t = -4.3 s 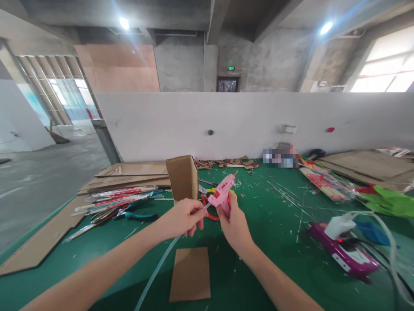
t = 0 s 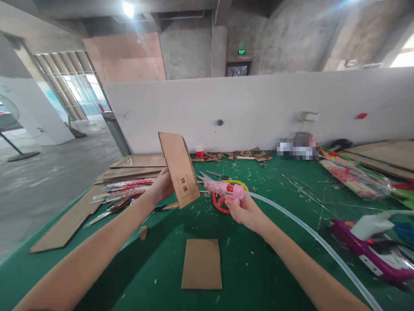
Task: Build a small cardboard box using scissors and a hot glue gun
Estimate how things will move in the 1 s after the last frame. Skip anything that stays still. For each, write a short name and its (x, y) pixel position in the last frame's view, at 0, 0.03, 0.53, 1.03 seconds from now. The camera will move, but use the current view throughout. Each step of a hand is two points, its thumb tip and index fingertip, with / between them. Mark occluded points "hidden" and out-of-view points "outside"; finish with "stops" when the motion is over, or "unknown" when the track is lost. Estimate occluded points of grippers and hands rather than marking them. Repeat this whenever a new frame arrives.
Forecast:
partly built cardboard box with printed label: (180, 169) (180, 170) (179, 169) (173, 163)
right hand: (221, 200)/(221, 205) (222, 200)/(220, 204) (221, 201)/(221, 207) (224, 202)/(228, 209)

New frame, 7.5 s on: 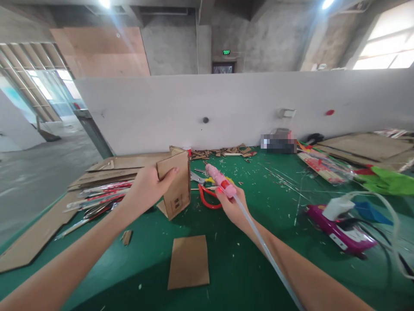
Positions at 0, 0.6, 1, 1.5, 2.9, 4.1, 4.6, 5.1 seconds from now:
pink hot glue gun: (221, 181) (213, 185) (214, 183) (214, 183) (207, 193) (226, 177) (232, 174) (234, 173)
long translucent glue stick: (268, 254) (259, 251) (258, 250) (257, 250) (249, 251) (250, 240) (278, 228) (280, 229)
partly built cardboard box with printed label: (176, 182) (177, 180) (178, 180) (178, 180) (168, 173) (163, 166) (178, 167) (188, 171)
left hand: (176, 171)/(170, 177) (178, 175)/(177, 170) (180, 177)/(183, 167) (180, 177)/(181, 167) (167, 167)/(166, 166) (155, 153)/(157, 150) (159, 161)/(156, 155) (170, 169)/(167, 158)
right hand: (216, 189)/(213, 189) (208, 194)/(209, 196) (208, 191)/(208, 192) (205, 191)/(208, 193) (203, 201)/(202, 199) (211, 185)/(214, 181) (221, 179)/(222, 178) (217, 180)/(222, 176)

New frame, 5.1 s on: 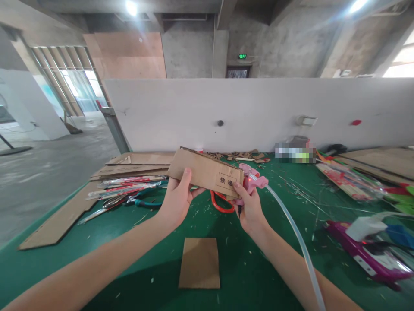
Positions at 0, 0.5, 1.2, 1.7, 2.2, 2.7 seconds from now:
pink hot glue gun: (252, 179) (261, 178) (261, 177) (259, 178) (262, 178) (269, 178)
long translucent glue stick: (302, 242) (307, 237) (306, 239) (304, 238) (306, 239) (311, 238)
partly built cardboard box with printed label: (207, 172) (220, 163) (220, 164) (219, 164) (222, 164) (232, 158)
pair of thin wooden sticks: (181, 185) (181, 185) (194, 184) (193, 186) (182, 180) (196, 165)
left hand: (192, 169)/(187, 158) (206, 200)/(209, 197) (187, 186)/(189, 186) (187, 188)/(186, 189) (175, 180)/(176, 179) (192, 174)/(193, 172)
right hand: (234, 184)/(238, 180) (243, 178)/(247, 176) (243, 179)/(247, 177) (242, 179)/(245, 178) (244, 178)/(246, 176) (253, 176)/(253, 174)

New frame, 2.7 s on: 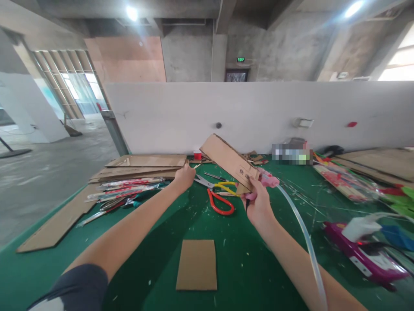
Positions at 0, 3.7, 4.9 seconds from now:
pink hot glue gun: (267, 180) (275, 178) (277, 178)
long translucent glue stick: (307, 239) (314, 241) (317, 243)
partly built cardboard box with printed label: (230, 161) (236, 159) (240, 158)
red and yellow scissors: (217, 192) (173, 165) (173, 164)
pair of thin wooden sticks: (195, 168) (192, 179) (192, 179)
left hand: (191, 176)/(192, 174) (179, 165)/(181, 162) (222, 178)/(222, 179)
right hand: (250, 178)/(251, 176) (257, 176)/(257, 173) (261, 175)/(260, 172)

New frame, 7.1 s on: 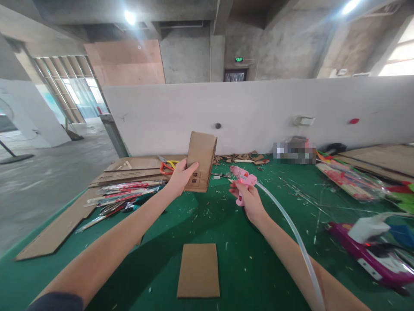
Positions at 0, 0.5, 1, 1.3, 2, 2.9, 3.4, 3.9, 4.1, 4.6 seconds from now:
pink hot glue gun: (243, 179) (235, 187) (231, 191) (226, 196) hidden (226, 196) (225, 197) (230, 193) (225, 198) (228, 194)
long translucent glue stick: (298, 238) (295, 246) (289, 250) (282, 254) hidden (279, 257) (281, 253) (282, 256) stops
wooden pencil: (236, 194) (240, 191) (243, 188) stops
right hand: (235, 182)/(234, 183) (227, 195)/(227, 194) (227, 198)/(232, 208) (224, 203)/(226, 210) unknown

